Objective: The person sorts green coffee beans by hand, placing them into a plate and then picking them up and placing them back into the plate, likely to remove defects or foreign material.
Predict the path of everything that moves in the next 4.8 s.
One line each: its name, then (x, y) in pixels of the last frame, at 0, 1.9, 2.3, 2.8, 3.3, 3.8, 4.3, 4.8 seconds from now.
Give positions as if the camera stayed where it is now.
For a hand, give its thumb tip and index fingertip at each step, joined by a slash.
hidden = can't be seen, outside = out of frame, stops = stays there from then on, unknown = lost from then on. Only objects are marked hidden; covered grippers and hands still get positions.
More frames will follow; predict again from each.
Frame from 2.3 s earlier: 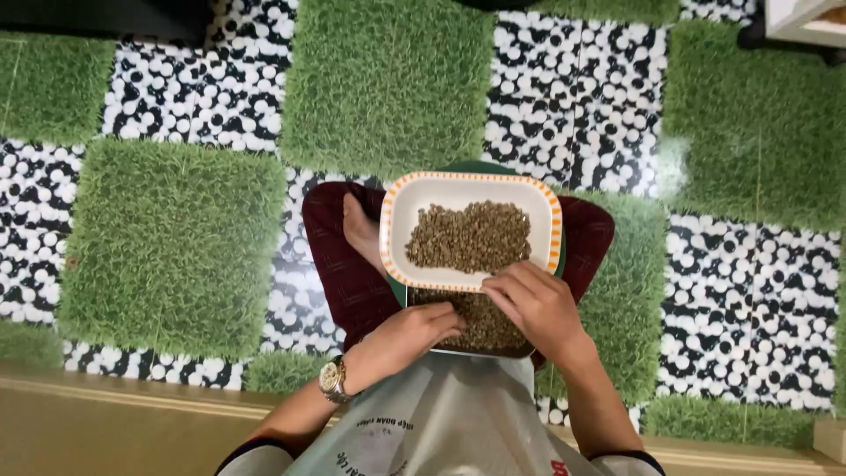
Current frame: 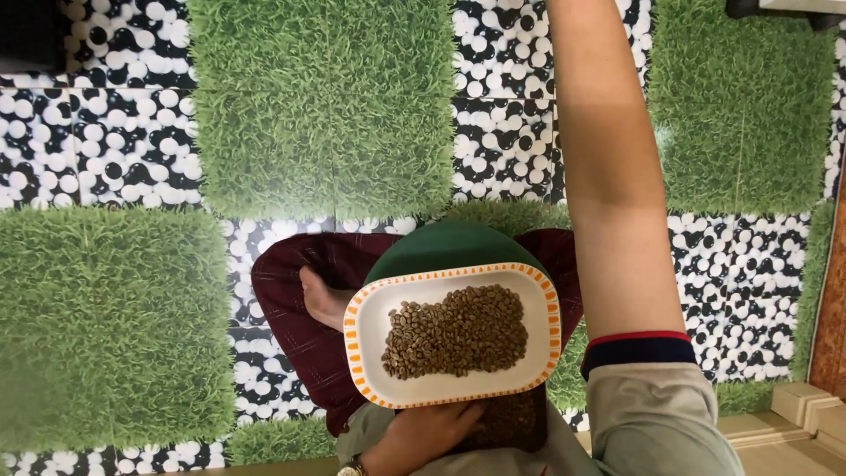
left hand: (474, 423)/(481, 394) (486, 425)/(490, 398) (478, 427)/(484, 396) (469, 411)/(482, 388) (468, 407)/(462, 391) (458, 384)/(450, 366) (455, 384)/(459, 376) (458, 384)/(458, 376)
right hand: (430, 12)/outside (457, 3)/outside (480, 195)/(451, 206) (511, 201)/(473, 203) (527, 196)/(507, 193) (535, 392)/(539, 369) (470, 386)/(477, 368) (469, 379)/(473, 366)

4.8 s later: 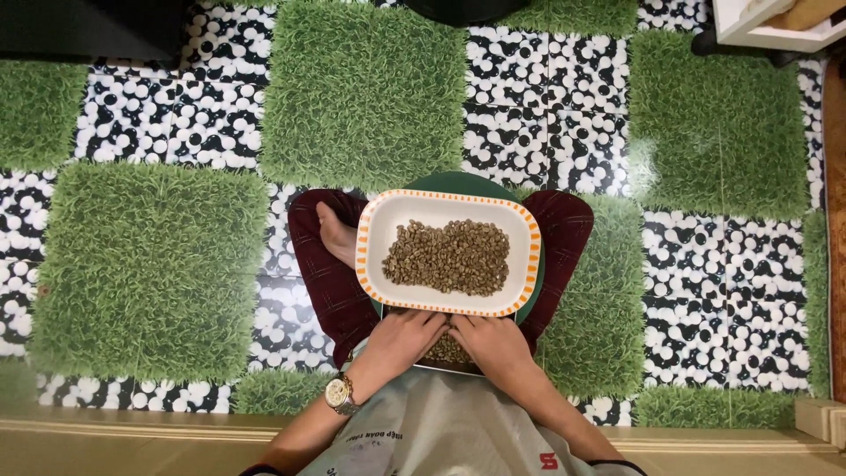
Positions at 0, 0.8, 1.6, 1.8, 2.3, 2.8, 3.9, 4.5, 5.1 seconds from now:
pinch of green coffee beans: hidden (450, 318) (441, 264) hidden hidden hidden hidden hidden hidden
pinch of green coffee beans: hidden (456, 321) (464, 280) (462, 262) hidden hidden hidden hidden hidden
left hand: (442, 323)/(442, 317) (449, 320)/(442, 320) (439, 267)/(439, 269) (450, 308)/(445, 303) (435, 322)/(440, 305) (434, 322)/(437, 316) (447, 291)/(435, 296) (459, 291)/(439, 291) (456, 310)/(446, 309)
right hand: (454, 330)/(458, 321) (457, 325)/(463, 320) (466, 283)/(468, 280) (465, 264)/(465, 263) (461, 309)/(463, 299) (452, 325)/(453, 312) (474, 272)/(475, 265) (449, 322)/(454, 319) (452, 325)/(458, 312)

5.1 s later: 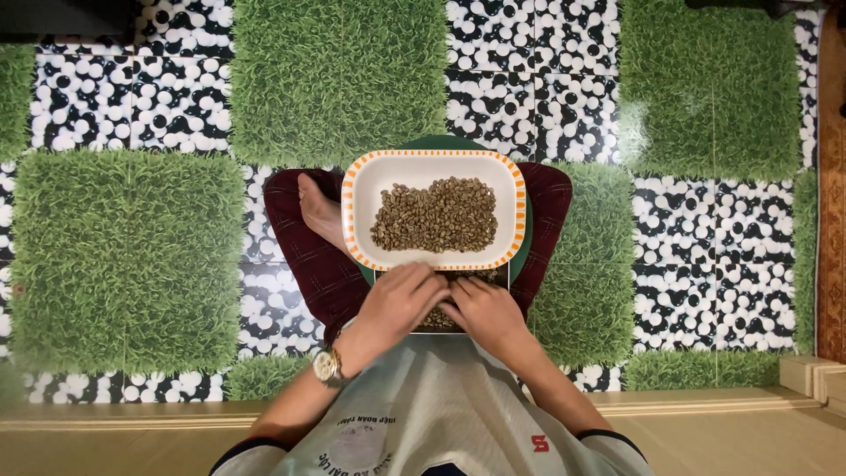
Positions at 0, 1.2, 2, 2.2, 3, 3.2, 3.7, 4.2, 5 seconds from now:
left hand: (448, 285)/(439, 284) (415, 300)/(430, 288) (427, 255)/(425, 255) (415, 250)/(427, 237) (414, 310)/(424, 302) (417, 308)/(426, 299) (419, 315)/(418, 313) (412, 294)/(404, 294) (430, 319)/(414, 307)
right hand: (445, 302)/(451, 288) (450, 299)/(454, 293) (452, 304)/(453, 300) (465, 275)/(468, 267) (462, 320)/(467, 303) (456, 311)/(460, 296) (456, 313)/(460, 303) (459, 290)/(465, 287) (471, 305)/(470, 290)

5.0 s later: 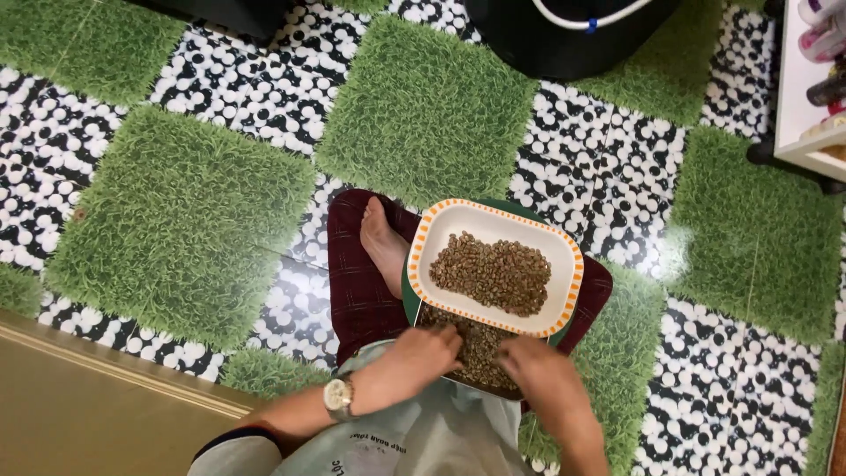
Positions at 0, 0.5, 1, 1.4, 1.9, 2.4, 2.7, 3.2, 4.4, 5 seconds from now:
left hand: (460, 363)/(447, 348) (456, 354)/(462, 347) (457, 354)/(460, 350) (471, 362)/(459, 353) (471, 330)/(471, 328) (467, 268)/(460, 254) (475, 377)/(462, 364) (465, 379)/(465, 361) (465, 374)/(466, 367) (467, 385)/(464, 384)
right hand: (501, 362)/(502, 347) (487, 363)/(492, 354) (489, 362)/(489, 354) (488, 361)/(487, 354) (493, 359)/(493, 352) (506, 298)/(504, 298) (495, 283)/(499, 284) (499, 343)/(509, 333) (477, 375)/(483, 374) (479, 375)/(486, 379)

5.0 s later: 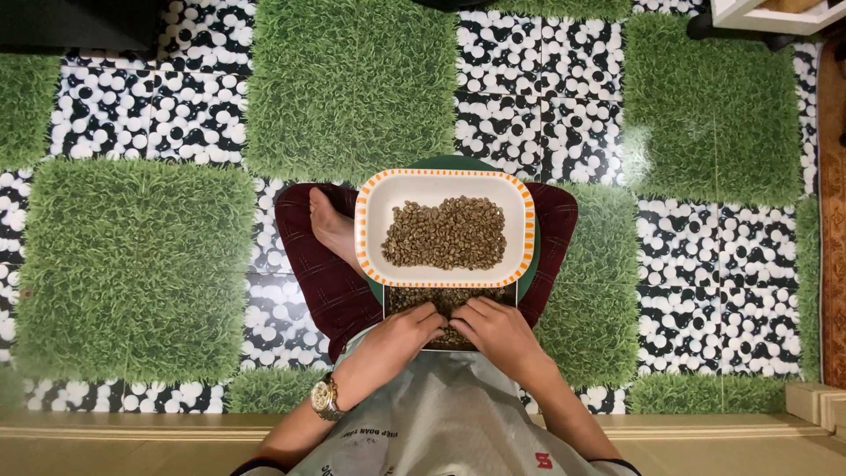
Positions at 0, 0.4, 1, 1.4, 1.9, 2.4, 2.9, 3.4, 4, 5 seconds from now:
left hand: (439, 331)/(437, 331) (429, 289)/(430, 290) (413, 220)/(409, 214) (447, 322)/(442, 316) (434, 319)/(436, 304) (434, 317)/(438, 312) (431, 311)/(437, 312) (444, 317)/(437, 319) (448, 337)/(441, 338) (430, 223)/(417, 224)
right hand: (451, 319)/(459, 321) (458, 274)/(458, 268) (447, 313)/(450, 298) (449, 328)/(450, 307) (449, 319)/(449, 312) (454, 322)/(450, 320) (456, 319)/(450, 316) (453, 326)/(456, 326) (453, 292)/(454, 292) (459, 228)/(461, 219)

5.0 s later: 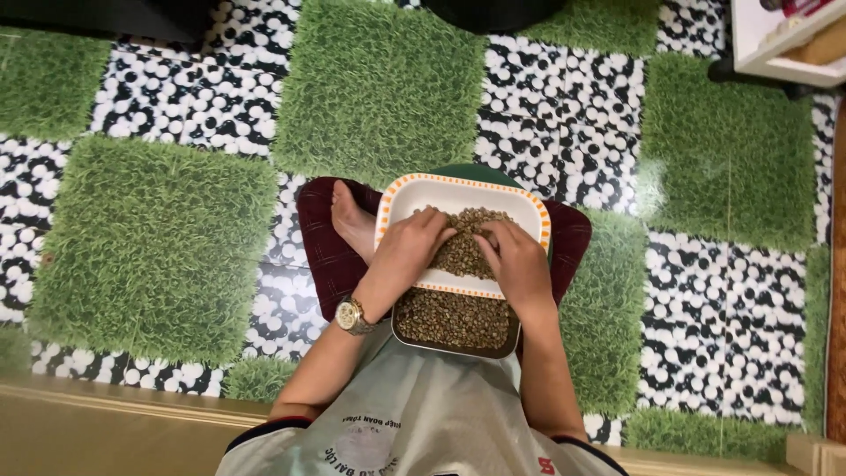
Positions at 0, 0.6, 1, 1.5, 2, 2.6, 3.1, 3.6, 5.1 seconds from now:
left hand: (453, 231)/(440, 231) (453, 272)/(441, 277) (457, 324)/(449, 313) (452, 318)/(447, 303) (445, 317)/(447, 304) (446, 313)/(451, 309) (453, 316)/(447, 315) (452, 324)/(449, 320) (459, 288)/(453, 284)
right hand: (480, 238)/(483, 229) (478, 296)/(481, 284) (479, 288)/(481, 285) (476, 299)/(480, 295) (462, 329)/(468, 311) (455, 321)/(460, 310) (456, 318)/(461, 315) (466, 330)/(469, 329) (463, 328)/(477, 306)

